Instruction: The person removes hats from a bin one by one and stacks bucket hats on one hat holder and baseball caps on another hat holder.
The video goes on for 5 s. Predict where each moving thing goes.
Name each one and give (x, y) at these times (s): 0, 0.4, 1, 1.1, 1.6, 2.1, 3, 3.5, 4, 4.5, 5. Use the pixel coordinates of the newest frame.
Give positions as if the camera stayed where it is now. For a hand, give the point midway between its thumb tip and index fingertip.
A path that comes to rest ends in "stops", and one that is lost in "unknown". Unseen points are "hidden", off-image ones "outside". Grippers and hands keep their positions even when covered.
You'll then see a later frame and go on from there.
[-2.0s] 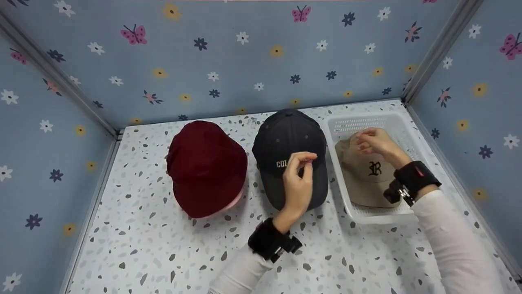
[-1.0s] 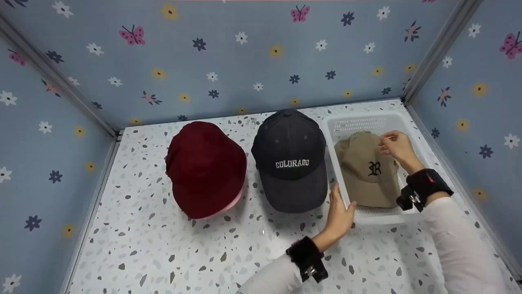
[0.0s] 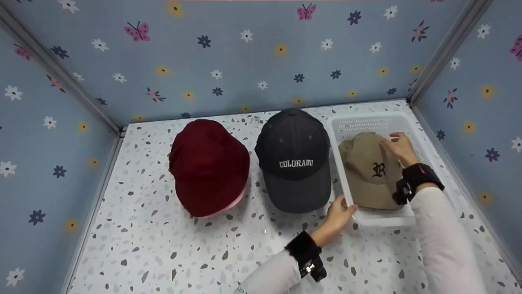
tan baseball cap with black letter R: (372, 170) (371, 169) (373, 175) (373, 177) (373, 175) (373, 167) (382, 149) (382, 144) (384, 140) (376, 145) (365, 149)
left hand: (347, 198) (348, 199) (348, 198) (348, 198) (347, 198) (347, 198) (348, 198) (344, 199) (336, 196) (326, 177) (328, 182)
right hand: (381, 134) (380, 137) (375, 146) (374, 148) (373, 149) (378, 142) (395, 123) (400, 115) (408, 112) (403, 116) (392, 121)

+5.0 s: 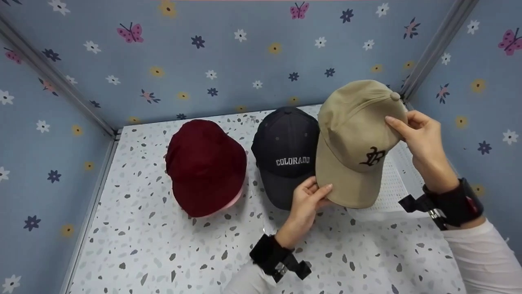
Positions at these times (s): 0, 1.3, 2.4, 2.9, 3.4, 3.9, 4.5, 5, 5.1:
tan baseball cap with black letter R: (360, 145) (332, 137) (305, 124) (303, 126) (304, 131) (303, 130) (299, 135) (295, 143) (294, 145)
left hand: (324, 179) (300, 171) (279, 162) (266, 151) (241, 110) (247, 98) (248, 104) (251, 111) (252, 114)
right hand: (386, 116) (380, 112) (334, 153) (334, 155) (335, 157) (331, 159) (322, 166) (321, 170) (320, 171)

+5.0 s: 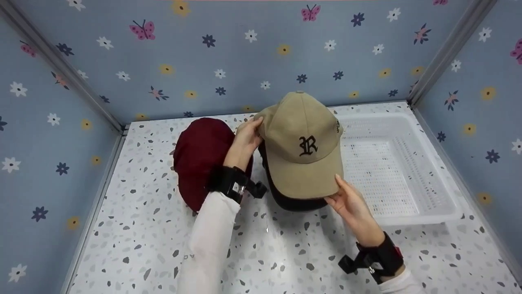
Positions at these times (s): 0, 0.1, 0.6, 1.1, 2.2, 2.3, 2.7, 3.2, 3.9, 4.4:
tan baseball cap with black letter R: (303, 145) (301, 146) (301, 151) (299, 154) stops
left hand: (259, 111) (259, 114) (258, 125) (260, 128) (258, 120) (257, 123) (255, 127) (256, 132) (259, 124) (261, 119)
right hand: (328, 172) (327, 174) (326, 179) (324, 183) (324, 122) (323, 123) (324, 131) (321, 134) (320, 116) (320, 121)

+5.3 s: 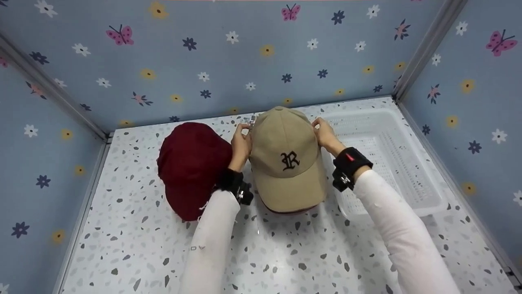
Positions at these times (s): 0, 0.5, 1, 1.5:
left hand: (246, 126) (244, 136) (245, 152) (247, 157)
right hand: (304, 124) (309, 132) (311, 142) (311, 145)

